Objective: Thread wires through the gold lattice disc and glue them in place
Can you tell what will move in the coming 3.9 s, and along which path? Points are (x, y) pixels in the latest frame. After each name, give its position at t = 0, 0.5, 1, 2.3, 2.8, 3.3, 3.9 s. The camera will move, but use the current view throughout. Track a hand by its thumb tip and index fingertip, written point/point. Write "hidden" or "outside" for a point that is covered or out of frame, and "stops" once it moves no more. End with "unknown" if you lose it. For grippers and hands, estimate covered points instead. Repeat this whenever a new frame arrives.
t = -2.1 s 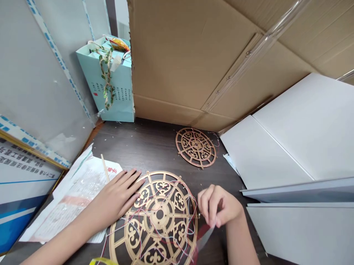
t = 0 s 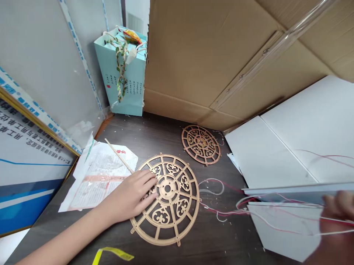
left hand: (154, 194)/(158, 185) (155, 194)/(159, 186) (155, 196)/(160, 185) (157, 192)/(160, 182) (155, 190)/(160, 180) (153, 192)/(159, 182) (153, 189)/(157, 177)

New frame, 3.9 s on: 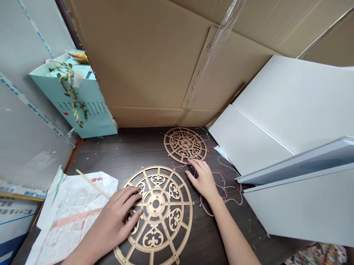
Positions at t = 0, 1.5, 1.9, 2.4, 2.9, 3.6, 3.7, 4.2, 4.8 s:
large gold lattice disc: (156, 204) (158, 205) (160, 204) (166, 200) (162, 202) stops
bunch of red and white wires: (226, 188) (226, 188) (226, 188) (226, 188) (212, 190) (208, 191) stops
left hand: (139, 212)/(143, 197) (119, 201)/(113, 209) (120, 198)/(120, 198) (120, 197)/(123, 196) (141, 216)/(141, 193) (131, 201)/(133, 203) (130, 199)/(132, 201) (129, 199)/(133, 195) (129, 198)/(131, 196)
right hand: (188, 172)/(187, 162) (178, 186)/(180, 176) (185, 178)/(186, 180) (187, 176)/(188, 177) (175, 191)/(174, 194) (166, 201)/(162, 195) (167, 199)/(164, 196) (170, 194)/(167, 196) (171, 192)/(170, 193)

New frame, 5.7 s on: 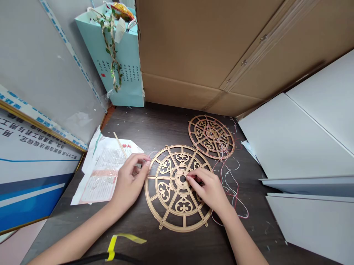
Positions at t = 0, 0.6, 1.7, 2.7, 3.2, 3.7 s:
bunch of red and white wires: (230, 183) (220, 184) (224, 184) (231, 178) (226, 183) (224, 181)
left hand: (150, 163)/(150, 162) (158, 177)/(162, 173) (142, 162)/(113, 137) (170, 194)/(177, 185) (138, 119)/(134, 134) (155, 110)/(143, 102)
right hand: (189, 178)/(188, 179) (225, 169)/(225, 168) (214, 190)/(210, 179) (189, 216)/(187, 215) (233, 166)/(233, 170) (219, 161)/(222, 170)

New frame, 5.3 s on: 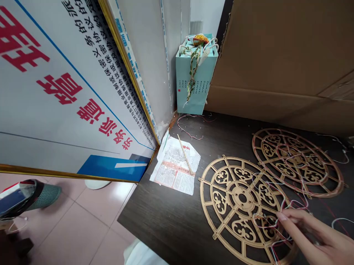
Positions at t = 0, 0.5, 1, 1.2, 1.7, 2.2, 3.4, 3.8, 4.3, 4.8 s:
bunch of red and white wires: hidden (284, 218) (301, 230) (309, 225) (325, 234) outside outside outside outside outside
red and white wire strand: hidden hidden hidden hidden (196, 141) (168, 118) (179, 138) stops
red and white wire strand: hidden hidden hidden hidden hidden hidden hidden (256, 214) (241, 178) (210, 88)

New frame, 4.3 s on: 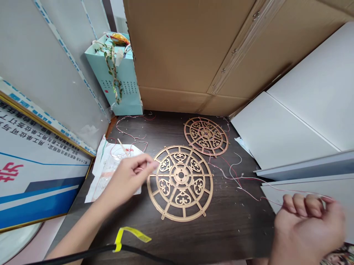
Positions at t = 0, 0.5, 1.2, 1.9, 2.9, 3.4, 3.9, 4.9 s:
large gold lattice disc: (181, 175) (181, 175) (181, 175) (181, 175) (181, 175) (181, 174) (179, 164) (164, 156)
bunch of red and white wires: (241, 189) (244, 189) (227, 196) (212, 179) (216, 188) (217, 190) (227, 174) (202, 162)
red and white wire strand: (177, 162) (137, 89) (141, 133) stops
left hand: (158, 163)/(153, 171) (137, 96)/(143, 96) (170, 168)/(172, 168) (166, 171)/(170, 169) (170, 180)/(172, 182) (161, 210)/(160, 210) (177, 202)/(182, 200) (172, 191)/(176, 188)

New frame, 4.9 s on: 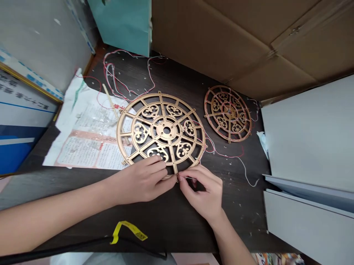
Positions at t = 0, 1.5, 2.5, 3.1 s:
large gold lattice disc: (166, 130) (173, 135) stops
bunch of red and white wires: (216, 153) (218, 161) stops
left hand: (168, 179)/(174, 177) (169, 183)/(168, 182) (168, 182)/(168, 181) (168, 183)/(164, 183)
right hand: (182, 177)/(178, 176) (183, 184)/(179, 183) (180, 183)/(180, 186) (180, 183)/(177, 184)

